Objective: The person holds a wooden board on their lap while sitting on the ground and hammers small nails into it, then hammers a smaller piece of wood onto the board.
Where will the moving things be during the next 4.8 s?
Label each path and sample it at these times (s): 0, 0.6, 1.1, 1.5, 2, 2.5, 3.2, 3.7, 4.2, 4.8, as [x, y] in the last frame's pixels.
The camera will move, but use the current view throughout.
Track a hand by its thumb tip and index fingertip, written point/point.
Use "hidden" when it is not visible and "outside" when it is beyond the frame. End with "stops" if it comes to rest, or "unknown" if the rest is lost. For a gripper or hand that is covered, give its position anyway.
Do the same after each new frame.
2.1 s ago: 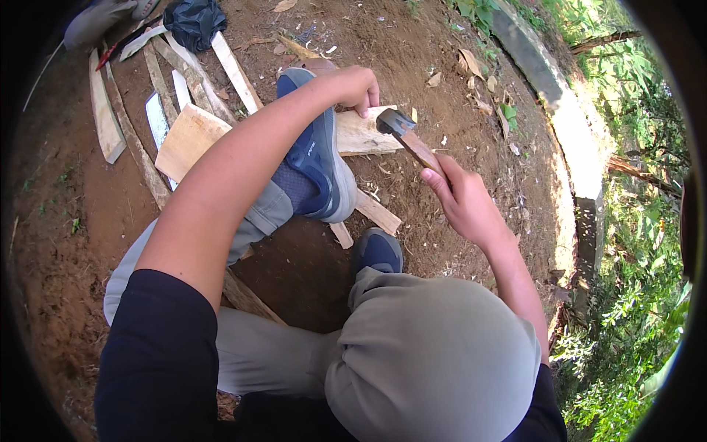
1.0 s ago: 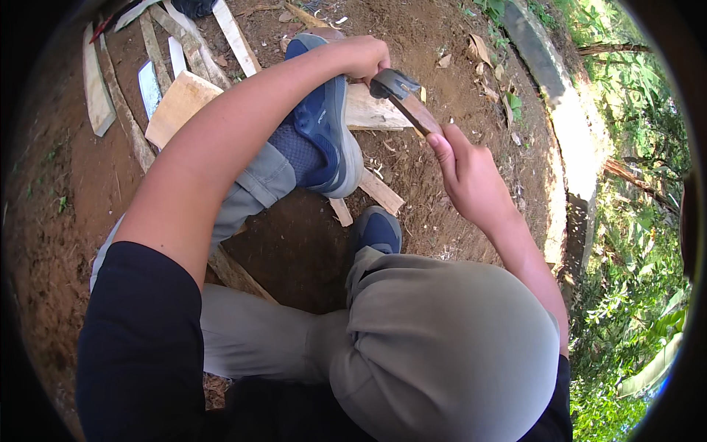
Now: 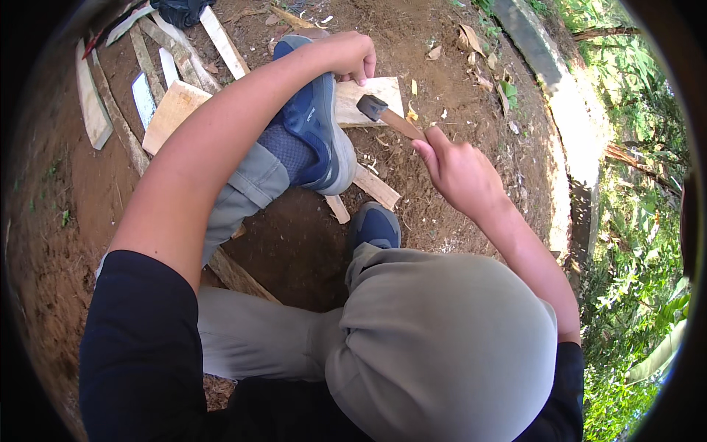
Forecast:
claw hammer with wooden handle: [403, 126] [401, 117] [401, 129] [404, 138] [404, 129] [403, 123] [423, 131] [428, 132] [417, 142] [418, 144]
right hand: [417, 143]/[434, 145] [414, 142]/[435, 143] [411, 149]/[433, 151] [414, 153]/[433, 156] [413, 152]/[430, 155] [417, 145]/[436, 147] [434, 175]/[438, 151] [455, 183]/[462, 166] [448, 188]/[460, 181] [447, 187]/[456, 178]

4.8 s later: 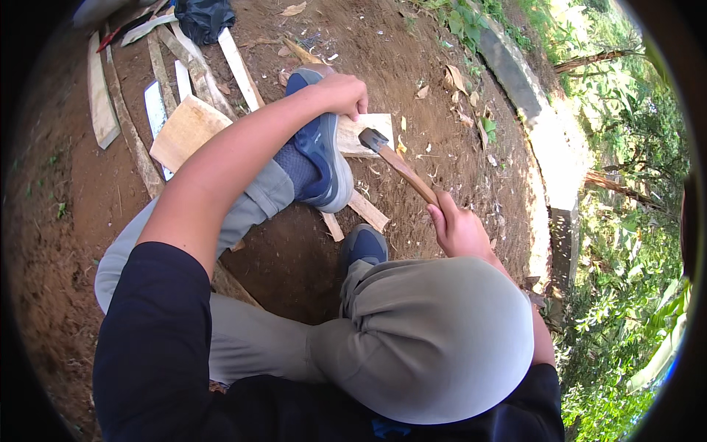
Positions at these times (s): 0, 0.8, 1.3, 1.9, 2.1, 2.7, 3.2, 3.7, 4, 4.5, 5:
claw hammer with wooden handle: [407, 171] [401, 99] [403, 98] [397, 98] [403, 96] [403, 107] [402, 107] [403, 110] [406, 111] [410, 117] [413, 107]
left hand: [353, 117]/[363, 110] [342, 118]/[353, 111] [332, 152]/[349, 102] [334, 154]/[349, 106] [336, 151]/[350, 106] [337, 155]/[352, 110] [342, 143]/[355, 112] [352, 132]/[353, 117] [349, 129]/[348, 113] [350, 129]/[359, 113] [350, 129]/[356, 112]
right hand: [431, 207]/[439, 200] [375, 135]/[394, 138] [370, 134]/[383, 131] [364, 136]/[380, 131] [370, 137]/[387, 132] [370, 140]/[388, 138] [372, 144]/[391, 144] [373, 144]/[393, 146] [372, 140]/[393, 144] [373, 140]/[395, 147] [385, 147]/[406, 148]

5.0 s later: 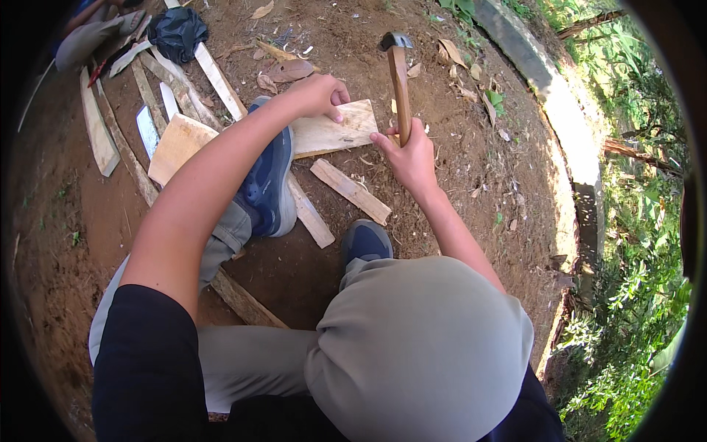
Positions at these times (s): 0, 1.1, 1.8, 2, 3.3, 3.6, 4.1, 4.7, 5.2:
claw hammer with wooden handle: [400, 88] [384, 87] [407, 94] [398, 84] [419, 113] [419, 134] [400, 155] [417, 169] [388, 52]
short narrow wooden strip: [350, 191] [350, 191] [350, 191] [350, 191] [350, 191] [350, 191] [353, 189] [383, 210] [354, 87]
left hand: [338, 121]/[344, 102] [99, 117]/[105, 100] [252, 132]/[256, 116] [261, 159]/[264, 142] [322, 152]/[328, 105] [322, 150]/[326, 104] stops
right hand: [375, 136]/[399, 134] [370, 133]/[389, 127] [383, 143]/[400, 130] [384, 136]/[404, 118] [399, 133]/[413, 148] [405, 179]/[428, 188] [378, 208]/[402, 200] [416, 242]/[439, 219] [398, 116]/[417, 89]

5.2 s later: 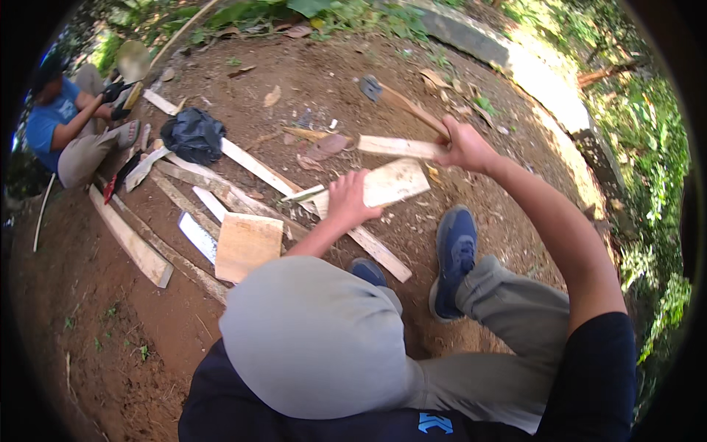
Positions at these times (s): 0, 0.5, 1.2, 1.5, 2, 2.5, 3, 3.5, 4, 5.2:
claw hammer with wooden handle: [409, 107] [406, 132] [386, 139] [405, 126] [423, 135] [427, 143] [430, 142] [456, 154] [455, 228] [433, 225]
short narrow wooden strip: [402, 147] [400, 168] [383, 176] [384, 179] [392, 179] [393, 182] [394, 182] [394, 178] stops
left hand: [377, 212]/[364, 171] [386, 196]/[370, 159] [390, 208]/[380, 170] [384, 214]/[379, 169] [378, 213]/[381, 169] [367, 214]/[378, 171] [367, 213]/[376, 171] [369, 207]/[375, 165] [378, 187]/[378, 165] [379, 185]/[381, 168]
right hand: [437, 158]/[442, 131] [435, 174]/[440, 150] [411, 176]/[418, 153] [412, 176]/[422, 152] [412, 174]/[429, 164] [406, 177]/[425, 175] [413, 173]/[433, 176] [436, 186]/[445, 186] [461, 272]/[452, 270] [436, 265]/[447, 261]

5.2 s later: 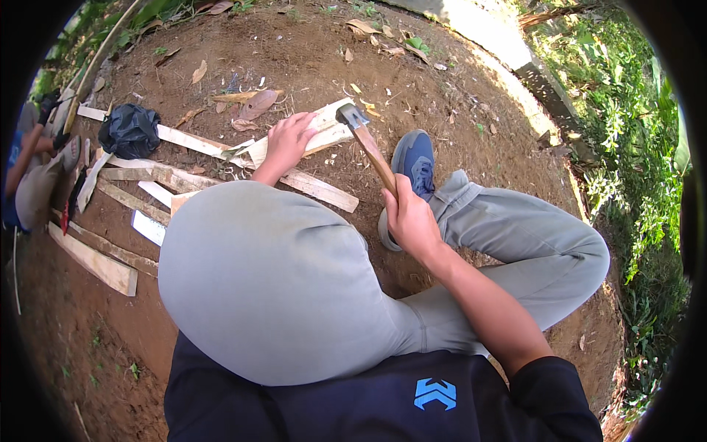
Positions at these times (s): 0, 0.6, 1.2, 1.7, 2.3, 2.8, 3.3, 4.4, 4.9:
claw hammer with wooden handle: [373, 154] [366, 156] [371, 154] [384, 142] [400, 142] [400, 134] [412, 133] [385, 149] [430, 221]
pale rectangular wooden board: [308, 138] [309, 141] [314, 141] [316, 140] [317, 137] [295, 108] [305, 120] [310, 138] [312, 137]
left hand: [313, 133]/[314, 116] [314, 133]/[313, 118] [320, 134]/[320, 117] [320, 135]/[319, 118] [318, 157]/[311, 114] [290, 133]/[289, 99] [302, 149]/[294, 107] [322, 159]/[316, 116] [323, 157]/[317, 115]
right hand: [386, 193]/[398, 188] [379, 195]/[392, 193] [382, 192]/[395, 190] [393, 184]/[404, 178] [406, 179]/[416, 181] [406, 171]/[411, 182] [413, 166]/[418, 177] [397, 183]/[407, 180] [427, 235]/[418, 241]

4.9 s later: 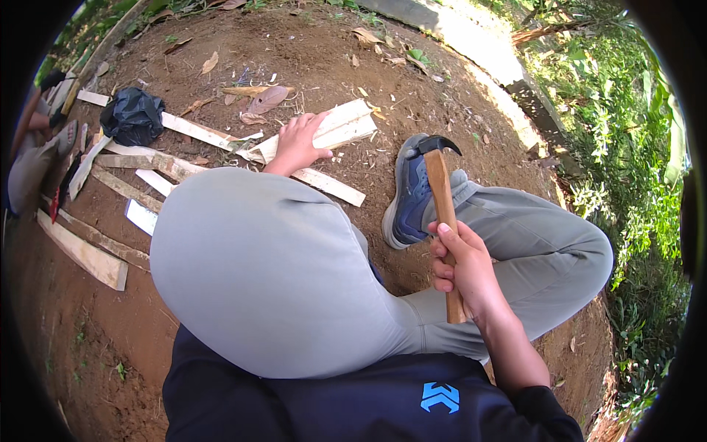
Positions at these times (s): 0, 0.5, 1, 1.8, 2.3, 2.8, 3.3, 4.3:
claw hammer with wooden handle: [444, 210] [440, 225] [399, 192] [392, 174] [385, 156] [387, 142] [393, 146] [384, 159]
right hand: [442, 223]/[431, 230] [432, 240]/[425, 243] [399, 223]/[406, 228] [402, 203]/[410, 218] [388, 185]/[400, 187] [388, 176]/[399, 172] [388, 179]/[401, 181] [390, 184]/[401, 186]

